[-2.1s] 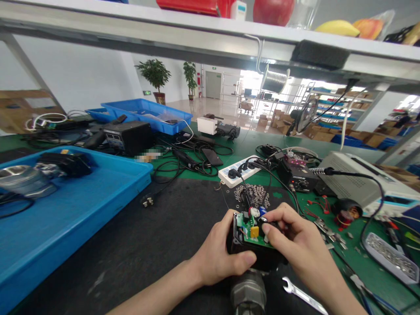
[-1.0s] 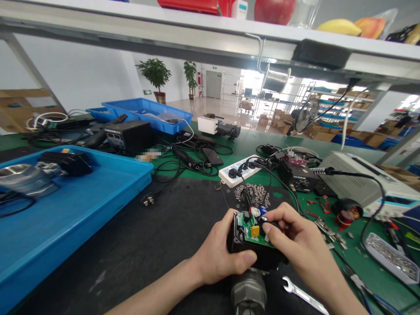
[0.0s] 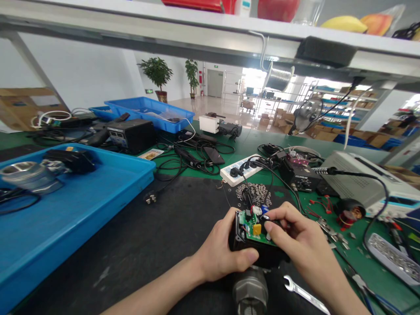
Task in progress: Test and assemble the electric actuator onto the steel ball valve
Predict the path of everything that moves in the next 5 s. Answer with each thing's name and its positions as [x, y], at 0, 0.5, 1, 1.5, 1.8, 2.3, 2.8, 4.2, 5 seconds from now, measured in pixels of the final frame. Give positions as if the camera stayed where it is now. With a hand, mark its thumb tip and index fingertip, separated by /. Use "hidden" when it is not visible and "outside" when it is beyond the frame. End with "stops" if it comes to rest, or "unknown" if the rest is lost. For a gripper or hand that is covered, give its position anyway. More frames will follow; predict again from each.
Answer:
left hand: [259, 255]/[249, 228] [259, 255]/[249, 228] [259, 256]/[248, 228] [259, 255]/[249, 228] [259, 256]/[250, 226] [259, 255]/[249, 226] [259, 248]/[248, 224] [257, 243]/[248, 223] [257, 244]/[247, 224]
right hand: [266, 222]/[266, 224] [266, 223]/[265, 222] [266, 223]/[265, 223] [266, 223]/[266, 223] [266, 223]/[266, 224] [266, 222]/[266, 223] [265, 217]/[265, 218] [262, 213]/[263, 213] [263, 215]/[263, 215]

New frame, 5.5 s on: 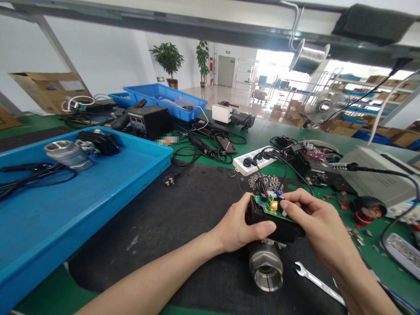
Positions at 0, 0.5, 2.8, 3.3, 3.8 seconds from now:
black electric actuator with green circuit board on steel ball valve: [273, 220] [273, 219] [266, 290] [266, 288] [263, 280]
left hand: [276, 227]/[263, 209] [276, 227]/[264, 209] outside/[238, 228] outside/[240, 228] outside/[243, 224]

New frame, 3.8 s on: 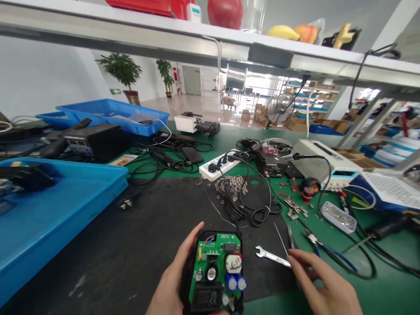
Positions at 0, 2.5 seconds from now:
black electric actuator with green circuit board on steel ball valve: [215, 273] [227, 279]
left hand: [223, 312]/[199, 228] outside/[208, 232]

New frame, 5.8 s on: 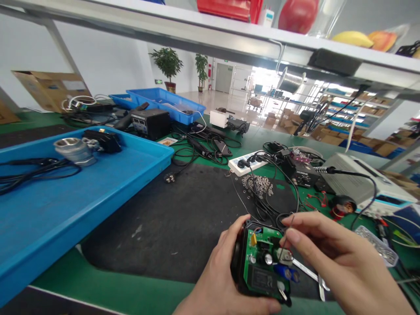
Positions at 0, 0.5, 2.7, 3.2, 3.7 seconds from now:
thin metal hex key: [287, 236] [272, 233] hidden hidden [299, 256]
right hand: [286, 234]/[283, 229] [269, 214]/[263, 218] unknown

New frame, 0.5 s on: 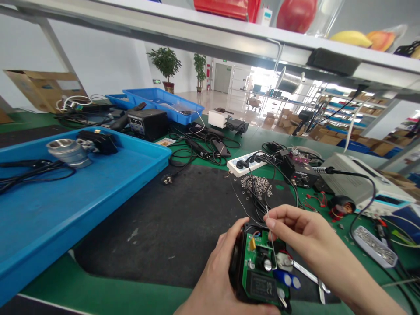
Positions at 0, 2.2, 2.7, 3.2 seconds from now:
thin metal hex key: [272, 236] hidden hidden [299, 262]

